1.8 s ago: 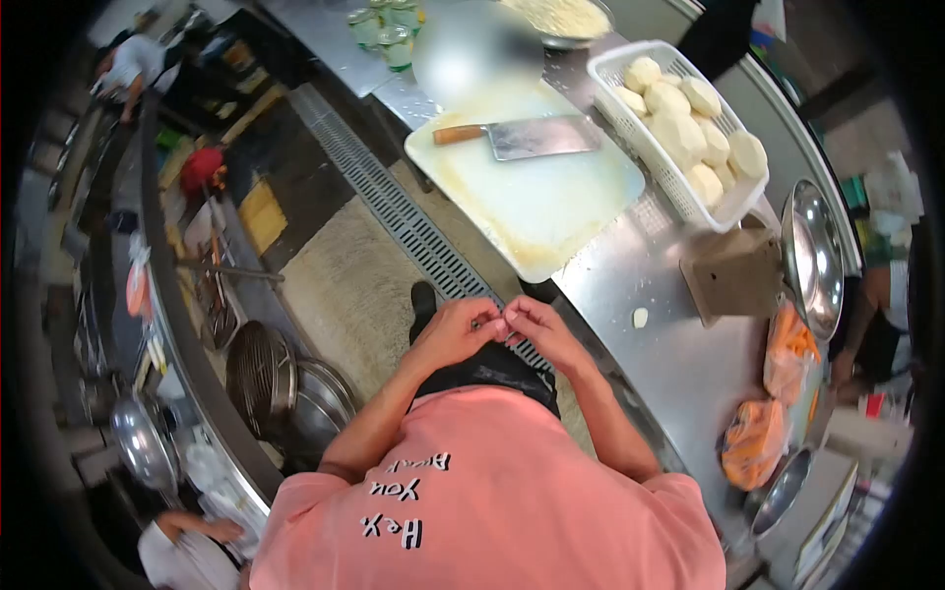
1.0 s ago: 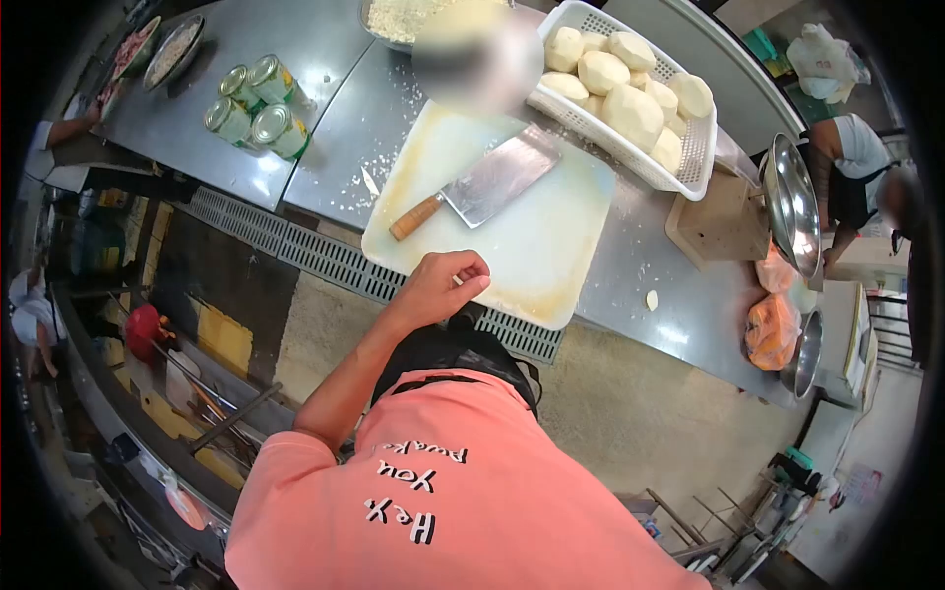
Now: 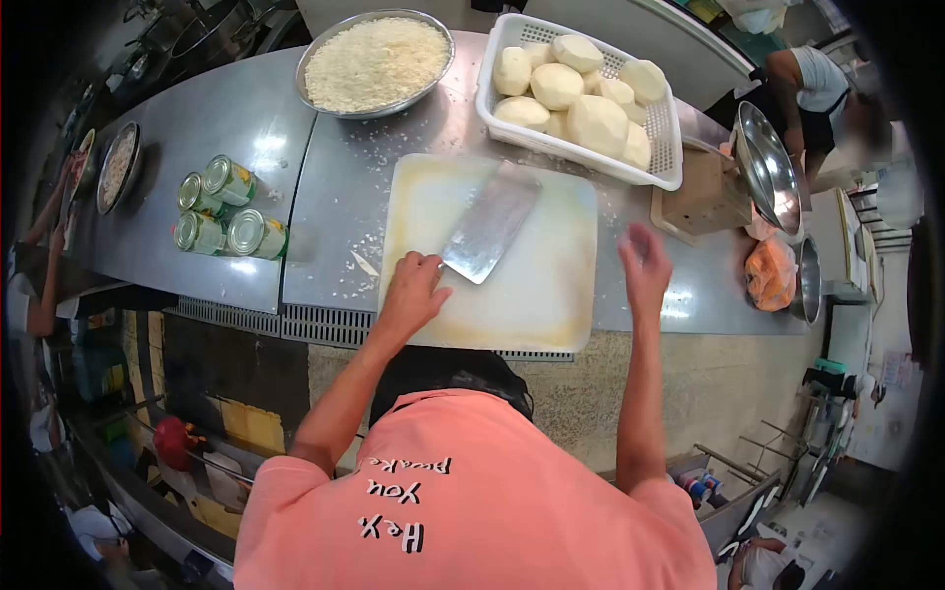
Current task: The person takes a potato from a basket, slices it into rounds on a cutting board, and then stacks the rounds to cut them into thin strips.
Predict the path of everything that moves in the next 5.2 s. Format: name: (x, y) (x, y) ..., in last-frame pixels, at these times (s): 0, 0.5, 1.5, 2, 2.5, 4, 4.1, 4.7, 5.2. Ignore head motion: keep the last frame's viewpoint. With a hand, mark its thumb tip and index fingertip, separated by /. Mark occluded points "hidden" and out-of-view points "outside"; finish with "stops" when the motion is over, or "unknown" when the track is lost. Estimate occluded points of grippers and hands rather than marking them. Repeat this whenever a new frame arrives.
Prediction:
cleaver with wooden handle: (481, 233) (452, 260) (428, 239) (432, 241) (432, 229) (432, 222) (427, 228) (442, 269) (452, 249)
large peeled potato: (596, 124) (591, 114) (478, 264) stops
left hand: (443, 280)/(438, 262) (420, 310)/(418, 297) (409, 299)/(399, 271) (413, 290)/(403, 267) (415, 289)/(402, 289) (406, 280)/(395, 265) (400, 291)/(389, 270) (416, 332)/(405, 330) (422, 320)/(413, 315)
right hand: (621, 237)/(632, 223) (571, 119)/(615, 94) (472, 295)/(472, 240) (476, 319)/(468, 312) (512, 395)/(495, 385) (465, 285)/(475, 239) (464, 284)/(476, 238) (471, 248)/(465, 238) (472, 248)/(465, 238)

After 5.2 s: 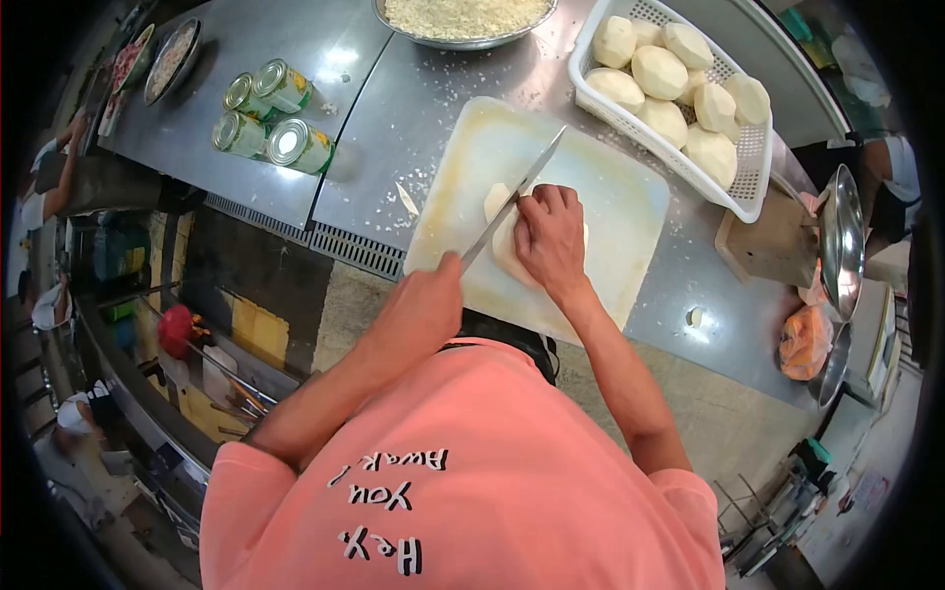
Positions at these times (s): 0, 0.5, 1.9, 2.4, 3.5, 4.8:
cleaver with wooden handle: (505, 209) (494, 229) (502, 235) (511, 225) (513, 228) (520, 225)
left hand: (451, 280)/(443, 271) (446, 297)/(437, 288) (458, 300)/(449, 294) (466, 287)/(458, 279) (468, 298)/(458, 291) (468, 301)/(465, 283)
right hand: (526, 215)/(522, 202) (528, 218)/(525, 205) (533, 217)/(531, 205) (536, 219)/(534, 207) (541, 225)/(538, 209) (546, 223)/(542, 210)

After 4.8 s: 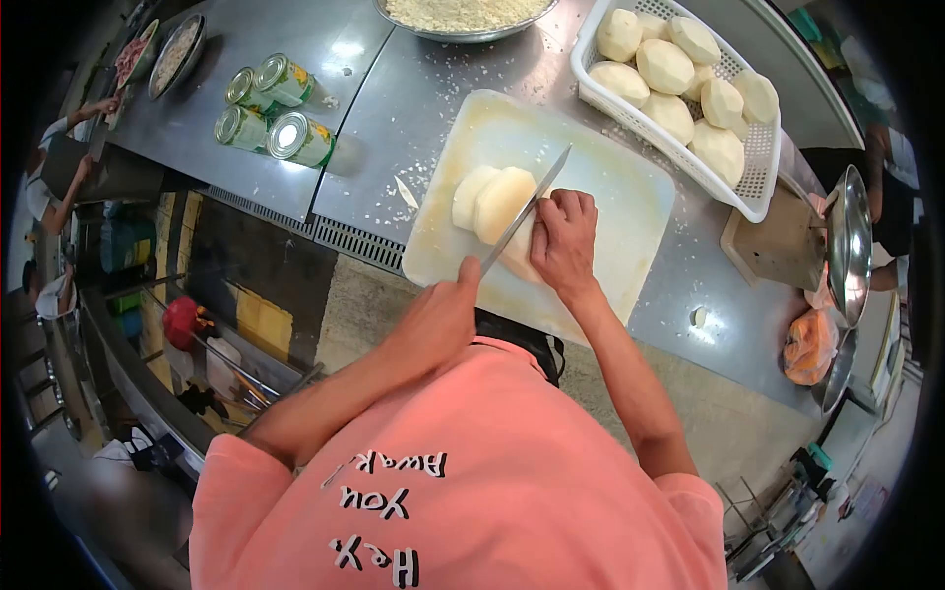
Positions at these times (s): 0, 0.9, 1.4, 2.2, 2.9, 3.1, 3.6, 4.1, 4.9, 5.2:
cleaver with wooden handle: (518, 220) (519, 224) (526, 217) (533, 211) (535, 209) (534, 209) (541, 200) (535, 200) (531, 199) (513, 204)
large peeled potato: (532, 239) (532, 238) (536, 242) (533, 243) (535, 246) (536, 245) (553, 234) stops
left hand: (465, 296)/(461, 278) (456, 306)/(456, 282) (475, 277)/(478, 254) (481, 274)/(488, 249) (484, 275)/(489, 251) (485, 271)/(489, 248) (493, 274)/(493, 242) (508, 276)/(506, 261) (508, 280)/(499, 275) (478, 280)/(474, 263)
right hand: (546, 218)/(542, 205) (544, 218)/(542, 206) (550, 224)/(548, 213) (548, 219)/(547, 208) (548, 217)/(548, 207) (551, 216)/(551, 210) (491, 237)/(487, 233) (441, 263)/(436, 260) (431, 277)/(426, 270) (423, 285)/(418, 282)

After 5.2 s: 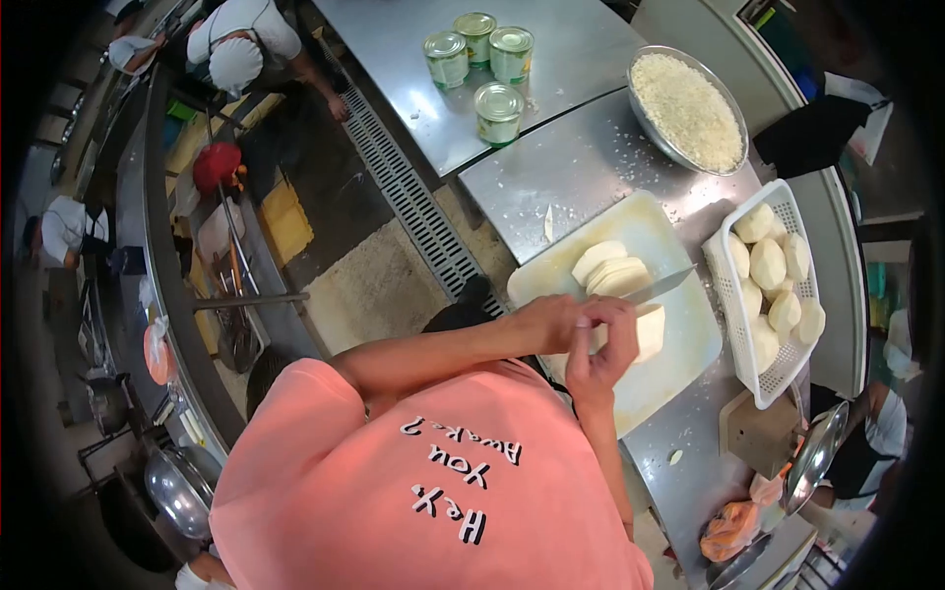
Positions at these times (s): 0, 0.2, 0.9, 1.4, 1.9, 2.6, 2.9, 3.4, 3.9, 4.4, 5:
cleaver with wooden handle: (639, 295) (622, 281) (447, 209) (439, 213) (471, 218) (503, 219) (525, 225) (481, 217) (497, 164) (533, 217) (640, 314)
green-labelled tin can: (499, 114) (499, 114) (499, 114) (499, 114) (499, 114) (499, 114) (499, 114) (499, 114) (497, 84) stops
left hand: (575, 331)/(580, 317) (553, 317)/(563, 294) (428, 286)/(423, 258) (424, 293)/(419, 268) (446, 296)/(442, 272) (471, 292)/(469, 269) (490, 292)/(488, 267) (470, 239)/(472, 229) (492, 183)/(485, 184) (512, 244)/(515, 228) (578, 333)/(586, 316)
right hand: (581, 312)/(585, 308) (596, 313)/(600, 314) (516, 271)/(517, 271) (509, 271)/(512, 272) (533, 280)/(537, 281) (560, 282)/(564, 284) (584, 289)/(589, 291) (622, 312)/(625, 316) (629, 318)/(631, 321) (639, 324)/(640, 326) (649, 326)/(654, 321)

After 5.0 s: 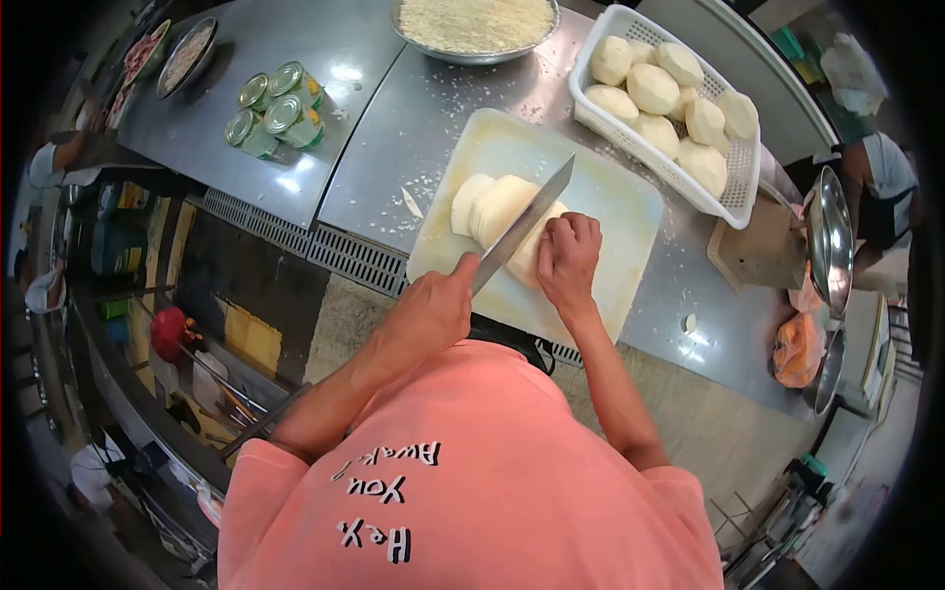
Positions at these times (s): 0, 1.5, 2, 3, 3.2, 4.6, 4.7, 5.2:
cleaver with wooden handle: (517, 232) (542, 222) (548, 217) (543, 222) (543, 219) (539, 246) (561, 225) (577, 213)
large peeled potato: (536, 248) (548, 244) (549, 244) (549, 260) (568, 260) stops
left hand: (466, 290)/(463, 270) (486, 288)/(493, 264) (497, 274)/(503, 253) (491, 282)/(497, 258) (491, 282)/(497, 256) (477, 311)/(486, 281) (498, 288)/(508, 261) (514, 276)/(524, 248)
right hand: (549, 232)/(551, 224) (548, 236)/(550, 221) (550, 237)/(552, 223) (535, 276)/(567, 226) (555, 281)/(578, 227) (567, 247)/(565, 236) stops

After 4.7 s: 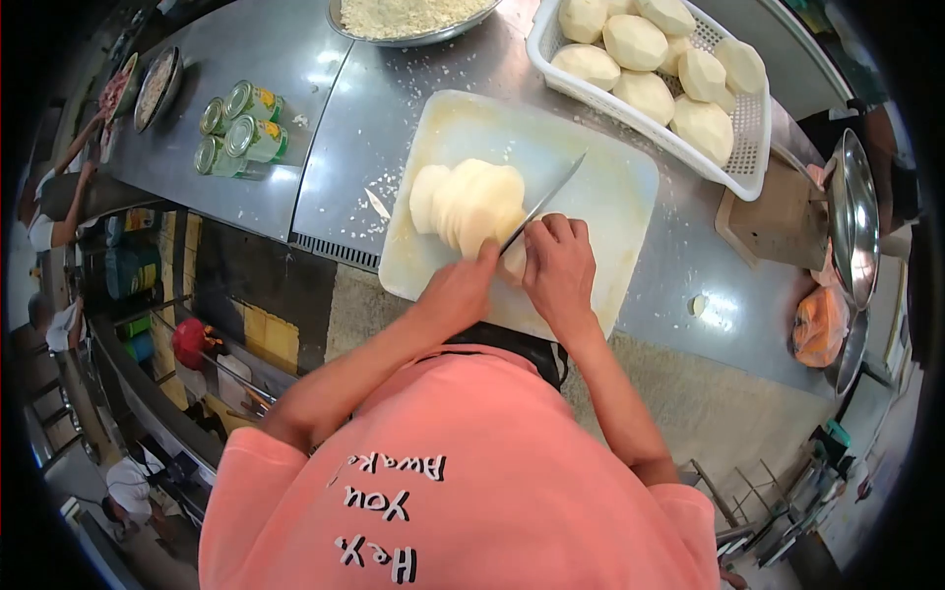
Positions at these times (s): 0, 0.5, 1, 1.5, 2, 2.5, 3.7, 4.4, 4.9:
cleaver with wooden handle: (533, 214) (549, 199) (547, 207) (541, 218) (542, 228) (536, 242) (563, 221) (555, 246) (546, 259)
large peeled potato: (527, 249) (534, 251) (535, 251) (535, 252) (538, 253) (541, 254) (553, 257) stops
left hand: (468, 290)/(475, 259) (483, 276)/(491, 244) (485, 275)/(492, 249) (472, 295)/(482, 268) (474, 298)/(477, 277) (468, 317)/(474, 289) (497, 290)/(506, 264) (484, 327)/(494, 299) (487, 327)/(488, 307)
right hand: (538, 242)/(534, 230) (540, 241)/(536, 231) (544, 243)/(540, 233) (547, 253)/(541, 241) (549, 250)/(545, 239) (552, 256)/(548, 245) (557, 263)/(552, 254) stops

